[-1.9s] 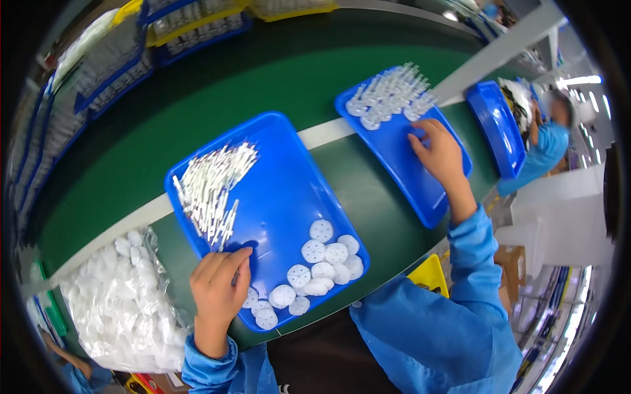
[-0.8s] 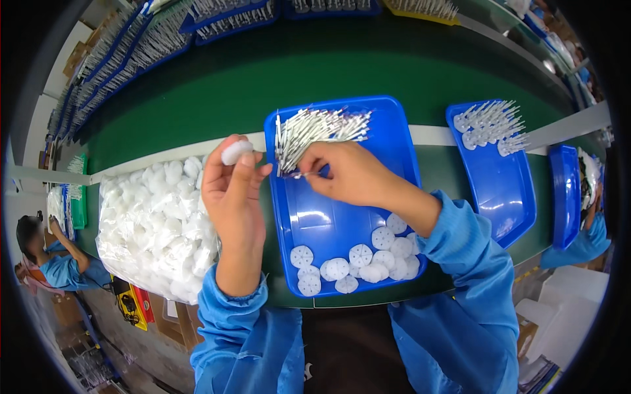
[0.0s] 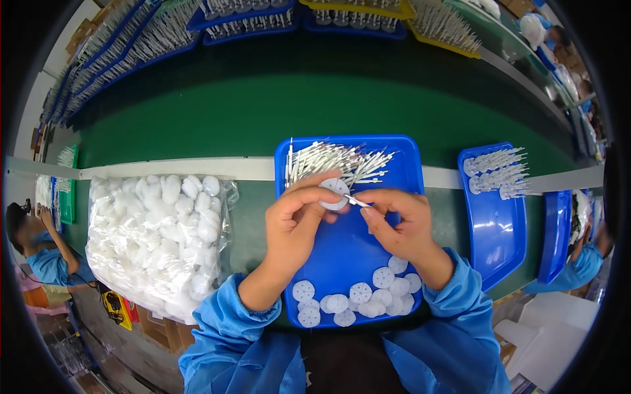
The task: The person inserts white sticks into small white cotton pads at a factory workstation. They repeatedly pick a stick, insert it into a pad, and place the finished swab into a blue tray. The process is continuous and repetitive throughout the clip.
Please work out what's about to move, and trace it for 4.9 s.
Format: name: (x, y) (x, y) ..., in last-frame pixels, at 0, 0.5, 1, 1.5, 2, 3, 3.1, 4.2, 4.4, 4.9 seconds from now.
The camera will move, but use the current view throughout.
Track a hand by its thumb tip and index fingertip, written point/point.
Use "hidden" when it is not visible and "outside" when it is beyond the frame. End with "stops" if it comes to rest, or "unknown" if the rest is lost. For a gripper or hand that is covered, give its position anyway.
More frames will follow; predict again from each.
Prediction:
white perforated round pad: (333, 193) (327, 192) (335, 196) (337, 199) (342, 205) (302, 200) (305, 201) (333, 197) (334, 197) (342, 208)
thin white stick: (359, 203) (348, 202) (354, 201) (352, 194) (346, 199) (333, 209) (337, 220) (357, 222) (354, 220) hidden
left hand: (323, 201)/(335, 189) (329, 201)/(326, 173) (333, 202)/(339, 181) (339, 212)/(337, 187) (348, 218)/(347, 189) (331, 211)/(328, 182) (323, 206)/(319, 178) (334, 207)/(336, 183) (333, 207)/(339, 184) (339, 218)/(345, 194)
right hand: (361, 209)/(358, 194) (355, 209)/(351, 196) (354, 209)/(358, 200) (357, 202)/(360, 195) (357, 211)/(356, 188) (380, 219)/(380, 206) (384, 215)/(384, 206) (363, 214)/(361, 202) (362, 217)/(360, 206) (357, 212)/(363, 208)

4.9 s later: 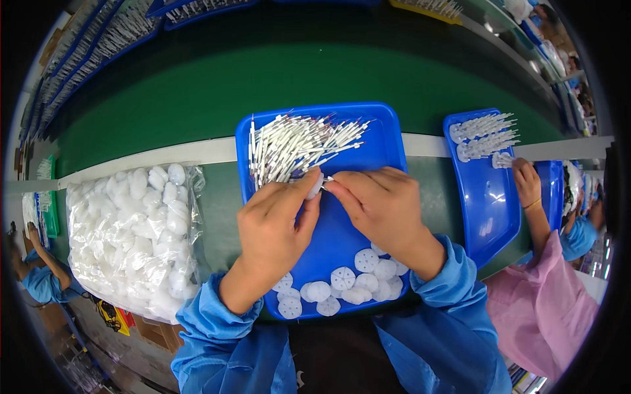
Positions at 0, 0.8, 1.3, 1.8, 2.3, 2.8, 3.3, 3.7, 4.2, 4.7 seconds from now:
white perforated round pad: (314, 186) (327, 191) (332, 196) (336, 196) (295, 183) (311, 180) (312, 173) (318, 184) (319, 183) (328, 191)
thin white stick: hidden hidden hidden hidden (290, 222) (322, 217) (328, 205) (337, 212) hidden hidden
thin white stick: (328, 179) hidden hidden hidden (299, 214) (332, 214) (332, 194) hidden hidden hidden
thin white stick: hidden hidden hidden hidden (330, 148) (340, 188) (331, 178) (331, 179) hidden hidden
left hand: (313, 197)/(316, 170) (326, 205)/(328, 174) (325, 209)/(331, 181) (335, 207)/(341, 176) (297, 182)/(299, 158) (309, 190)/(312, 164) (307, 185)/(315, 159) (313, 196)/(321, 171) (323, 200)/(320, 167) (329, 207)/(331, 173)
right hand: (332, 189)/(338, 184) (338, 195)/(339, 173) (336, 205)/(338, 175) (343, 198)/(345, 180) (359, 154)/(351, 145) (337, 194)/(338, 179) (335, 194)/(334, 180) (332, 184)/(338, 179) (342, 187)/(337, 162) (340, 196)/(338, 169)

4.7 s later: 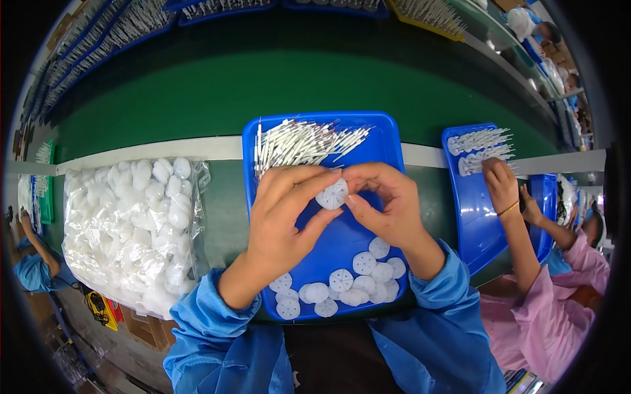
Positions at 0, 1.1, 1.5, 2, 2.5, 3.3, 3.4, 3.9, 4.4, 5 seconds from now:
white perforated round pad: (331, 193) (290, 169) (308, 179) (309, 176) (321, 181) (322, 189) (324, 192) (331, 198) (327, 193) (274, 173)
thin white stick: hidden (279, 211) (311, 220) (319, 213) (332, 215) hidden hidden hidden hidden hidden
thin white stick: hidden (291, 211) (318, 214) hidden hidden hidden hidden hidden hidden hidden
thin white stick: hidden (296, 202) (329, 211) (333, 200) hidden hidden hidden hidden hidden hidden
thin white stick: hidden (320, 183) (345, 197) (337, 185) (334, 181) hidden hidden hidden hidden (305, 200)
left hand: (331, 209)/(337, 175) (281, 165)/(287, 142) (305, 182)/(311, 159) (307, 186)/(313, 160) (314, 193)/(324, 170) (325, 208)/(325, 174) (324, 207)/(328, 175) (326, 210)/(338, 179) (321, 207)/(332, 175) (272, 182)/(279, 153)
right hand: (342, 199)/(342, 173) (336, 186)/(329, 180) (333, 198)/(332, 184) (341, 198)/(340, 185) (341, 188)/(348, 183) (339, 196)/(339, 174) (337, 197)/(336, 175) (341, 196)/(343, 181) (338, 203)/(339, 180) (340, 185)/(337, 174)

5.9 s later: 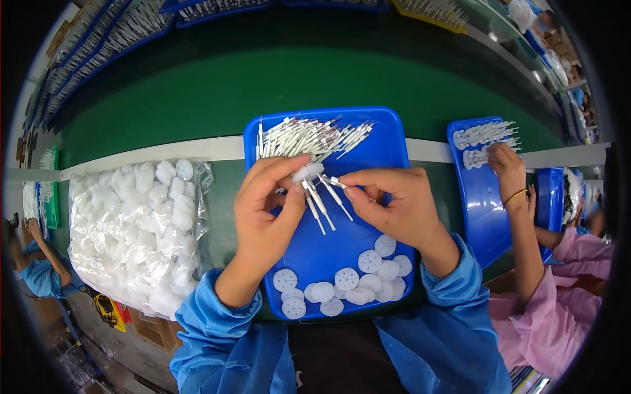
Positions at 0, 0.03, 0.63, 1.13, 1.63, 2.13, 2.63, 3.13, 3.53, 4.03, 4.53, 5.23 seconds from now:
white perforated round pad: (308, 172) (308, 172) (319, 177) (317, 176) (319, 181) (327, 192) (331, 197) (338, 216) (343, 222) (495, 179) (486, 172) (493, 172)
white perforated round pad: (285, 281) (285, 281) (285, 281) (285, 281) (285, 281) (285, 281) (285, 281) (285, 281) (285, 281) (285, 281) (285, 281) (290, 248)
thin white stick: (339, 184) (339, 183) (334, 178) (330, 173) (338, 178) hidden hidden hidden hidden hidden hidden hidden
left hand: (298, 188)/(306, 157) (299, 188)/(306, 157) (314, 191)/(321, 164) (311, 190)/(315, 165) (322, 199)/(314, 164) (327, 210)/(329, 176) (328, 211)/(335, 180) (316, 226)/(335, 198) (325, 227)/(326, 220) (299, 227)/(309, 218) (300, 225)/(308, 218) (296, 269)/(305, 245)
right hand: (350, 192)/(343, 181) (350, 191)/(345, 181) (339, 187)/(349, 181) (339, 187)/(342, 174) (346, 183)/(346, 159) (341, 194)/(339, 177) (342, 200)/(343, 185) (356, 227)/(355, 214) (355, 228)/(352, 218) (488, 189)/(492, 188) (486, 179)/(489, 181) (316, 186)/(309, 174)

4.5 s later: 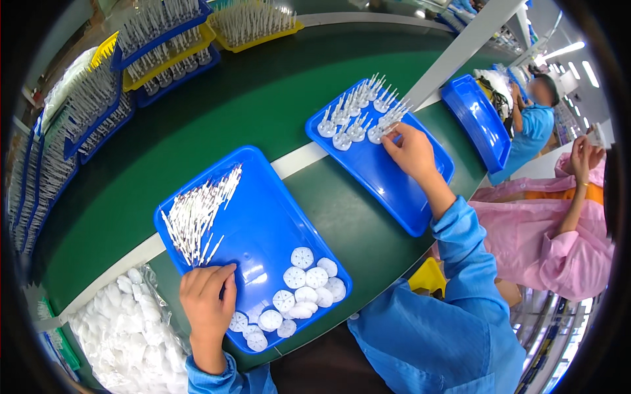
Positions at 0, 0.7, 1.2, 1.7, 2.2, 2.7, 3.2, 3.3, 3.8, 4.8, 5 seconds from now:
white perforated round pad: (238, 322) (219, 298) (205, 276) (194, 234) (203, 238) (207, 242) (214, 244) (216, 244) (221, 250) (195, 240) (200, 239)
thin white stick: hidden hidden (219, 243) (225, 229) (221, 229) (218, 231) hidden hidden hidden (227, 248) (229, 244)
left hand: (229, 277)/(230, 269) (246, 312)/(239, 291) (218, 282)/(204, 260) (206, 238)/(190, 216) (210, 243)/(202, 221) (221, 250)/(206, 225) (233, 252)/(212, 230) (232, 251)/(214, 232) (233, 252)/(214, 234) (206, 243)/(192, 225) (210, 245)/(199, 227)
right hand: (384, 140)/(390, 139) (224, 241)/(213, 235) (237, 241)/(224, 234) (230, 233)/(221, 226) (228, 238)/(223, 229) (228, 236)/(223, 227) (231, 245)/(218, 226) (230, 247)/(218, 228) (233, 241)/(225, 230) (240, 239)/(226, 231) (238, 240)/(225, 232)

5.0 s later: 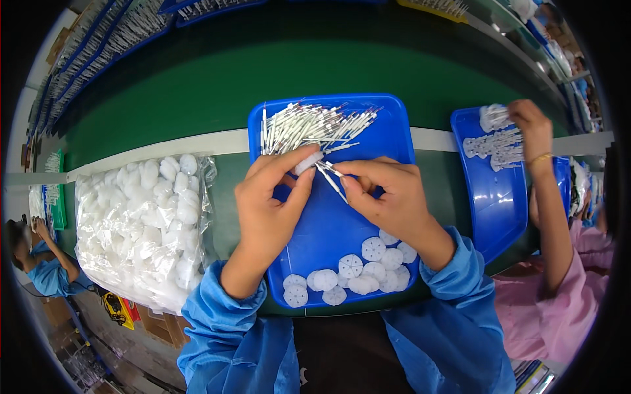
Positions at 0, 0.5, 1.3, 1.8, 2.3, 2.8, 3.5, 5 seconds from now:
white perforated round pad: (309, 163) (321, 178) (332, 181) (335, 184) (306, 172) (311, 171) (321, 178) (330, 190)
thin white stick: (333, 184) hidden hidden hidden (324, 204) (326, 208) (334, 208) hidden
thin white stick: (335, 170) (334, 173) hidden hidden (332, 200) (338, 202) (341, 202) hidden
thin white stick: hidden hidden hidden hidden (351, 155) (343, 181) (337, 178) hidden
left hand: (309, 173)/(311, 149) (317, 189)/(324, 162) (334, 198)/(335, 164) (335, 198)/(339, 161) (310, 177)/(313, 148) (313, 181)/(315, 153) (318, 185)/(327, 162) (330, 204)/(336, 174)
right hand: (344, 185)/(338, 170) (336, 180)/(344, 174) (345, 183)/(345, 165) (348, 196)/(352, 179) (365, 158)/(363, 152) (352, 193)/(343, 176) (339, 187)/(345, 179) (339, 201)/(341, 172)

